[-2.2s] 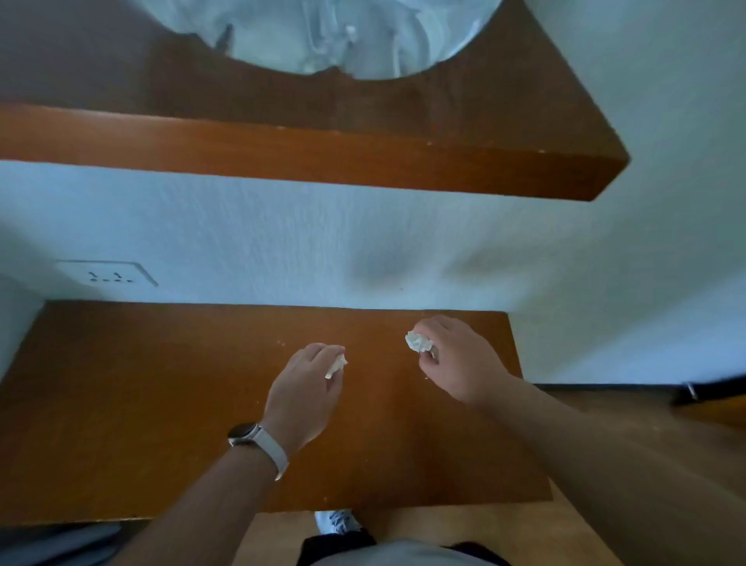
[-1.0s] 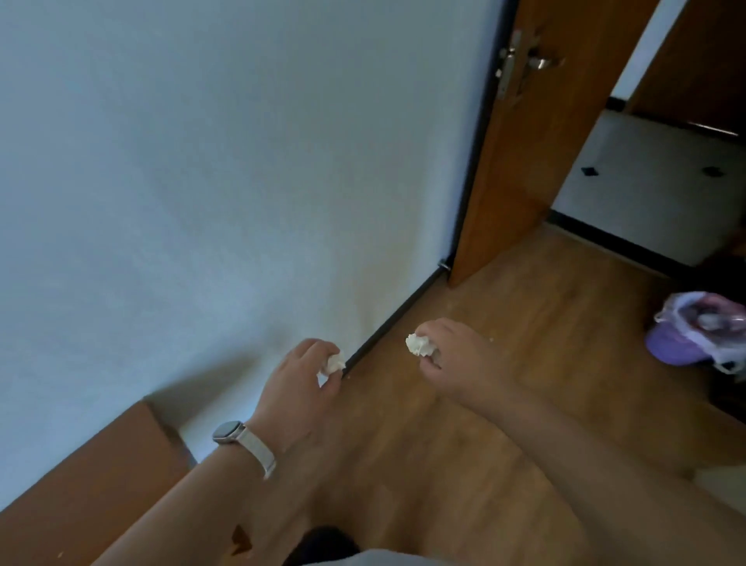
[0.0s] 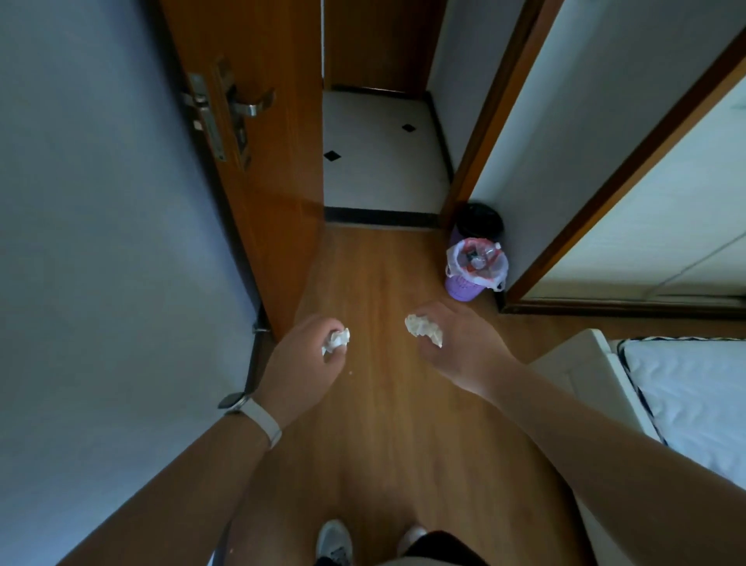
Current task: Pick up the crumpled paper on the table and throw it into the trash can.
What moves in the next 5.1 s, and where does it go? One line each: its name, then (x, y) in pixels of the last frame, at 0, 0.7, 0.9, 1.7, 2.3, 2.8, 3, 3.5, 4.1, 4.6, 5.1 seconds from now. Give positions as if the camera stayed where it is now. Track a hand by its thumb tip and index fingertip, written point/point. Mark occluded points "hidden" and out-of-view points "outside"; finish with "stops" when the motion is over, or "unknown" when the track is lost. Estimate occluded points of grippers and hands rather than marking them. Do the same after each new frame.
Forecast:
small crumpled white paper: (337, 340) (399, 209) (425, 174) (431, 114) (456, 101) (506, 102) (514, 102) (505, 135) (477, 206) (481, 205) hidden
crumpled white paper ball: (423, 328) (482, 194) (504, 166) (484, 101) (501, 85) (543, 95) (554, 100) (541, 125) (495, 196) stops
left hand: (344, 346)/(347, 338) (402, 214)/(405, 208) (430, 178)/(432, 171) (431, 119)/(436, 113) (455, 105)/(459, 100) (506, 106)/(510, 102) (516, 106)/(520, 101) (505, 138)/(508, 135) (476, 207)/(477, 207) (480, 206)/(483, 206) (504, 171)/(508, 169)
right hand: (422, 338)/(413, 314) (474, 214)/(473, 197) (495, 181)/(493, 170) (483, 124)/(481, 118) (497, 114)/(499, 108) (535, 119)/(535, 114) (543, 125)/(544, 121) (531, 150)/(532, 147) (488, 214)/(489, 212) (491, 214)/(494, 216) (520, 170)/(523, 175)

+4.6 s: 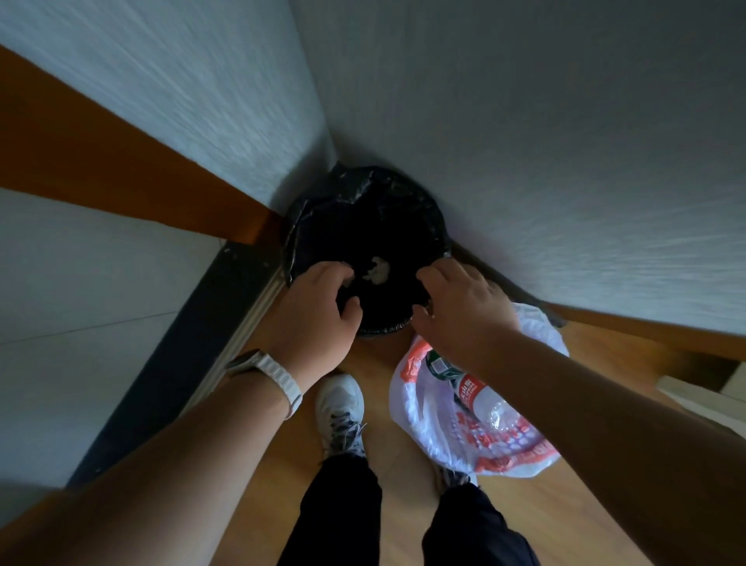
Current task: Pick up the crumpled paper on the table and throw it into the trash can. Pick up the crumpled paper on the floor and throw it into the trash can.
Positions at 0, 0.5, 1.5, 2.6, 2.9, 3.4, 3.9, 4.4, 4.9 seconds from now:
left hand: (353, 297)/(350, 270) (356, 319)/(346, 225) unknown
right hand: (415, 302)/(419, 276) (525, 309)/(528, 239) unknown

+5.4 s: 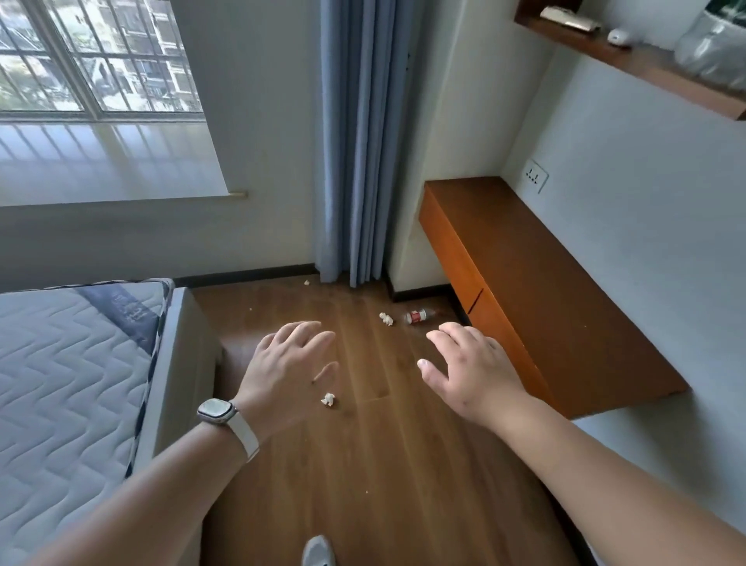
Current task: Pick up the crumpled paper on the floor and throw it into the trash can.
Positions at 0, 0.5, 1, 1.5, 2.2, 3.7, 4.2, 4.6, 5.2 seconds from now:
crumpled white tissue with pointed tip: (329, 400) (329, 400) (329, 400) hidden hidden (353, 329) (323, 303) (282, 252) (196, 168)
elongated crumpled white paper: (387, 320) (387, 320) (387, 320) (387, 320) (387, 320) (372, 321) (340, 300) (307, 246) (244, 162)
left hand: (332, 366)/(328, 341) (325, 292)/(320, 277) (354, 253)/(343, 251) (343, 317)/(336, 317) (333, 400)/(333, 396) (356, 333)/(351, 329) (322, 309)/(320, 303) (283, 259)/(278, 251) (203, 180)/(190, 165)
right hand: (424, 358)/(430, 335) (395, 276)/(400, 269) (390, 234)/(391, 235) (375, 294)/(377, 291) (362, 322)/(362, 317) (373, 321)/(371, 319) (340, 301)/(337, 299) (307, 248)/(303, 245) (243, 166)/(236, 159)

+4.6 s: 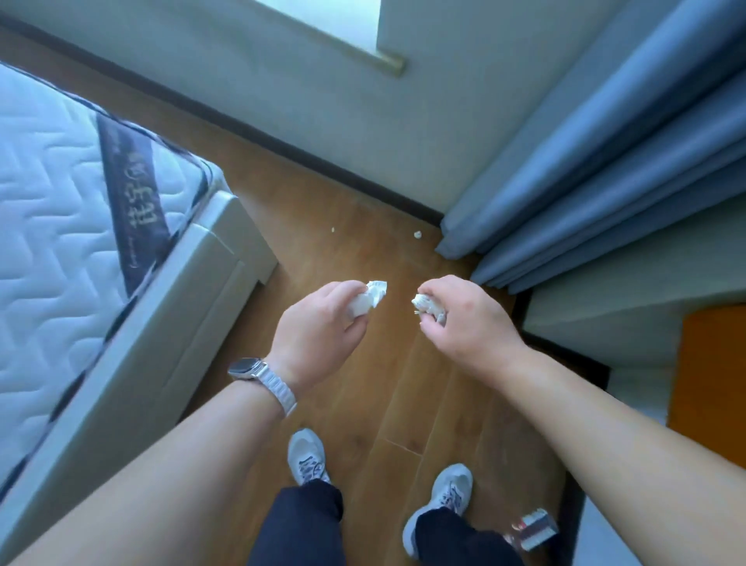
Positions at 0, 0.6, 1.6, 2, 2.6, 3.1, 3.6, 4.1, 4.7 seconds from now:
crumpled white tissue with pointed tip: (368, 298) outside hidden hidden hidden hidden hidden hidden hidden
elongated crumpled white paper: (429, 307) (255, 60) hidden hidden hidden hidden hidden hidden hidden
left hand: (361, 315)/(361, 291) outside unknown
right hand: (425, 315)/(421, 297) (271, 132)/(248, 46) unknown

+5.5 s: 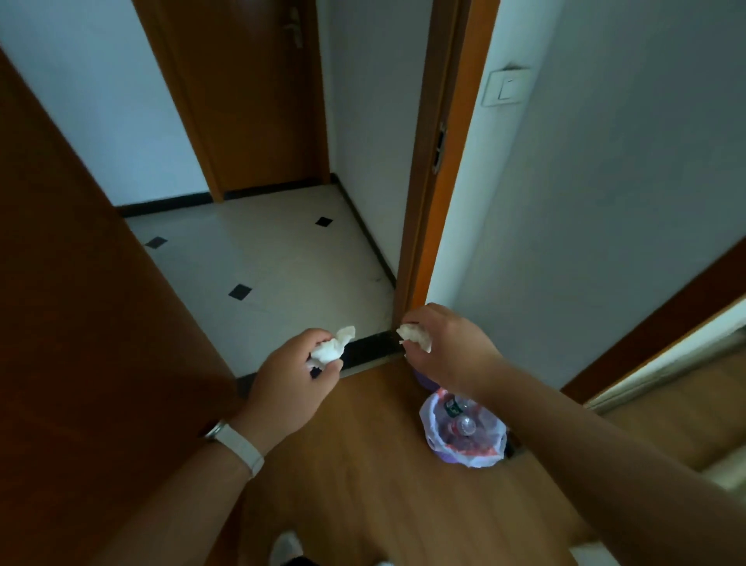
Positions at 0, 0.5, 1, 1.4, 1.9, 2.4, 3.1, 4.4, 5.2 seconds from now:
crumpled white tissue with pointed tip: (331, 347) (354, 261) (393, 260) (426, 248) (441, 275) (428, 332) (434, 337) hidden hidden
elongated crumpled white paper: (415, 336) (407, 282) (434, 284) (454, 271) (463, 296) (441, 343) (434, 343) hidden hidden
left hand: (341, 365)/(337, 348) (353, 270)/(355, 259) (390, 265)/(394, 257) (425, 251)/(428, 246) (441, 278)/(444, 273) (425, 332)/(429, 331) (421, 335)/(427, 332) (505, 252)/(527, 255) outside
right hand: (409, 345)/(401, 328) (399, 282)/(401, 268) (427, 283)/(432, 273) (449, 268)/(453, 264) (461, 292)/(466, 293) (439, 341)/(444, 341) (438, 350)/(444, 353) (517, 273)/(545, 283) outside

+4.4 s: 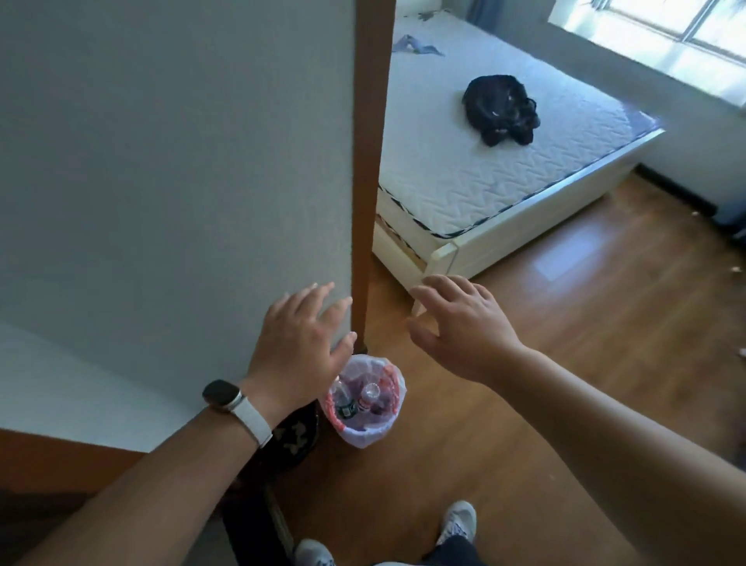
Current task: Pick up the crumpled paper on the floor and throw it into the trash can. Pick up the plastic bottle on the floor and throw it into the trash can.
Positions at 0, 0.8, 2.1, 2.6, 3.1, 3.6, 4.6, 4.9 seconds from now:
left hand: (348, 336)/(340, 306) outside/(732, 246) outside outside outside outside outside outside
right hand: (408, 323)/(410, 291) outside outside outside outside outside outside outside

